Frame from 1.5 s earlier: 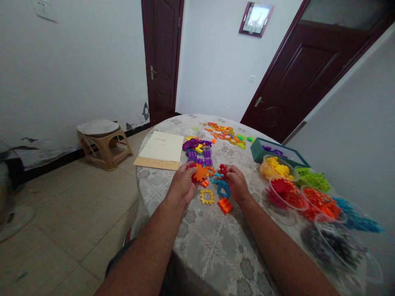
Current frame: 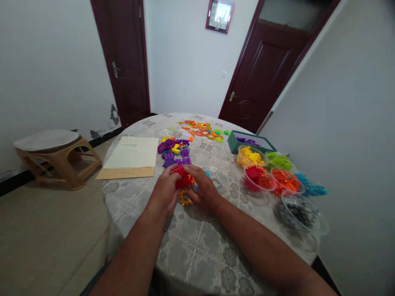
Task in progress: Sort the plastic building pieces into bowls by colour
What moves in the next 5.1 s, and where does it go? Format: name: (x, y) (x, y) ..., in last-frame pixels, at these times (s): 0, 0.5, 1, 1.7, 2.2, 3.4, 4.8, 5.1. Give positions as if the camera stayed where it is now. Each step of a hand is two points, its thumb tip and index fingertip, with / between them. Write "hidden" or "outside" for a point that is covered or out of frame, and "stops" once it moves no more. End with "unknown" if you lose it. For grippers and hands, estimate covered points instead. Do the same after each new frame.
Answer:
bunch of red building pieces: (181, 175) (187, 176) (207, 184) (258, 175) hidden hidden hidden hidden
bunch of orange building pieces: (206, 203) (206, 203) (206, 203) (206, 203) (206, 203) (211, 201) (213, 198) (216, 188)
left hand: (184, 175)/(181, 164) (189, 178)/(186, 162) (208, 185)/(208, 172) (203, 179)/(202, 173) (170, 164)/(168, 161) (181, 185)/(184, 174) (191, 179)/(194, 176) (191, 169)/(194, 166)
right hand: (191, 188)/(185, 170) (184, 186)/(181, 168) (206, 195)/(202, 174) (264, 182)/(253, 169) (268, 182)/(262, 179) (206, 204)/(206, 200) (208, 201)/(206, 198) (214, 193)/(209, 184)

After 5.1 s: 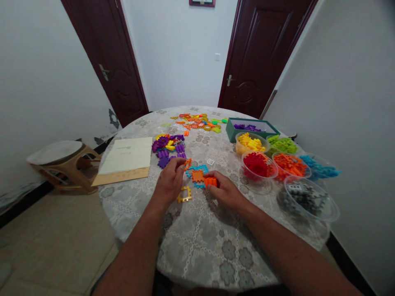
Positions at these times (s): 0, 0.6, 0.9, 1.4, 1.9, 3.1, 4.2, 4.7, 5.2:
bunch of orange building pieces: (210, 182) (206, 185) (206, 185) (208, 185) (208, 187) (203, 186) (206, 187) (285, 149) (286, 162)
left hand: (181, 167)/(185, 163) (199, 179)/(201, 180) (166, 177)/(166, 165) (168, 179)/(167, 172) (177, 199)/(179, 191) (204, 192)/(204, 186) (198, 194)/(197, 189) (190, 177)/(189, 175) (170, 168)/(170, 167)
right hand: (209, 187)/(203, 178) (205, 186)/(203, 178) (204, 187)/(203, 178) (206, 183)/(205, 178) (206, 182)/(205, 179) (205, 178)/(202, 181) (208, 194)/(204, 185) (281, 156)/(278, 145) (289, 163)/(285, 157)

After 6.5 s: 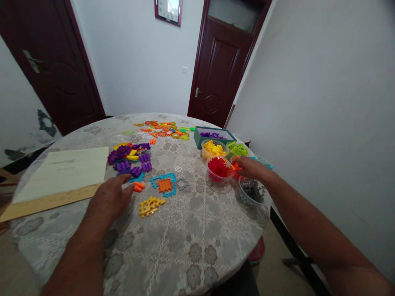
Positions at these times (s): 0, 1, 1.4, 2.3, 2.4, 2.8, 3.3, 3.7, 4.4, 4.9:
orange square piece: (165, 185) (165, 185) (165, 185) (165, 185) (165, 185) (166, 184) (173, 185) (179, 187) (225, 167) hidden
orange ribbed piece: (138, 187) (138, 187) (141, 189) (169, 190) (169, 189) (168, 189) (178, 187) (170, 184) (219, 167) hidden
left hand: (134, 183)/(132, 178) (132, 187)/(135, 174) (133, 193)/(140, 184) (167, 194)/(172, 188) (167, 193)/(172, 187) (166, 191)/(171, 185) (180, 195)/(185, 184) (172, 188)/(177, 186) (163, 184)/(163, 179) (140, 184)/(138, 179)
right hand: (239, 171)/(232, 167) (196, 209)/(189, 207) (178, 204)/(170, 203) (180, 200)/(174, 202) (180, 200)/(174, 202) (179, 200)/(174, 202) (181, 193)/(178, 181) (182, 190)/(178, 187) (224, 169)/(222, 165) (250, 162)/(248, 161)

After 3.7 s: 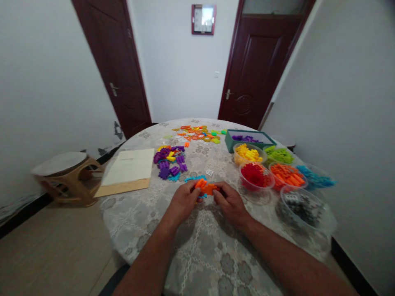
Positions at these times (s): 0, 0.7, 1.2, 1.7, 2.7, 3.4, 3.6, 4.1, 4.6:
orange square piece: (210, 189) (263, 173) hidden hidden hidden hidden hidden hidden hidden
orange ribbed piece: (201, 185) (254, 173) hidden hidden hidden hidden hidden hidden hidden
bunch of yellow building pieces: (185, 203) (185, 203) (185, 203) (185, 203) (186, 201) (197, 197) (203, 193) (254, 151) hidden
left hand: (203, 189)/(208, 188) (195, 185)/(195, 180) (175, 181)/(174, 177) (176, 196)/(177, 186) (185, 205)/(188, 186) (190, 200)/(198, 180) (190, 196)/(196, 179) (186, 189)/(188, 181) (186, 191)/(189, 183)
right hand: (213, 192)/(209, 189) (260, 175)/(258, 171) (295, 170)/(292, 168) (277, 177)/(273, 173) (192, 211)/(190, 201) (196, 200)/(195, 189) (205, 199)/(203, 191) (263, 153)/(258, 148) (258, 147)/(252, 146)

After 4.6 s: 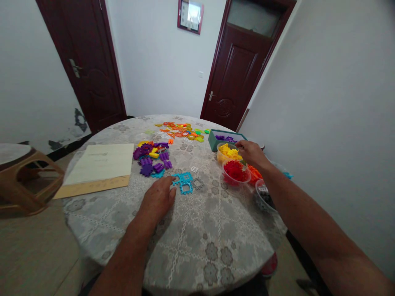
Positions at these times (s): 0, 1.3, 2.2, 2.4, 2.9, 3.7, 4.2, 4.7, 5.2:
grey square frame piece: (198, 184) (267, 186) hidden hidden hidden hidden hidden hidden hidden
bunch of blue frame pieces: (183, 182) (183, 182) (183, 182) (182, 185) (183, 187) (179, 182) (183, 196) (183, 194) (181, 181)
left hand: (173, 189)/(175, 181) (179, 193)/(181, 184) (176, 195)/(179, 182) (176, 195)/(177, 182) (177, 201)/(175, 188) (172, 186)/(174, 184) (165, 183)/(166, 182) (166, 187)/(168, 186) (180, 189)/(179, 182)
right hand: (240, 148)/(234, 146) (265, 189)/(264, 182) (197, 182)/(188, 170) (192, 184)/(184, 175) (192, 188)/(185, 177) (186, 183)/(183, 172) (188, 198)/(181, 192) (188, 195)/(187, 190) (181, 183)/(184, 176)

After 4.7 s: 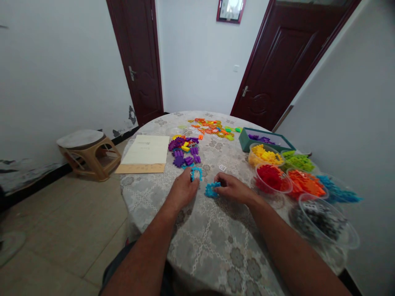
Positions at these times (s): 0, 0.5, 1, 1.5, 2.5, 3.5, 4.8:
bunch of blue frame pieces: (212, 189) (211, 175) (304, 163) (339, 176) hidden hidden hidden
heap of mostly purple and yellow pieces: (185, 150) (185, 150) (185, 150) (185, 150) (182, 151) (186, 165) (209, 183)
left hand: (196, 179)/(197, 178) (210, 183)/(209, 176) (207, 182)/(204, 174) (210, 180)/(206, 175) (186, 180)/(188, 168) (178, 181)/(172, 165) (208, 205)/(205, 186)
right hand: (216, 190)/(216, 186) (210, 177)/(214, 171) (303, 167)/(299, 156) (346, 179)/(342, 170) (186, 146)/(186, 139) (177, 159)/(175, 153) (202, 154)/(202, 158)

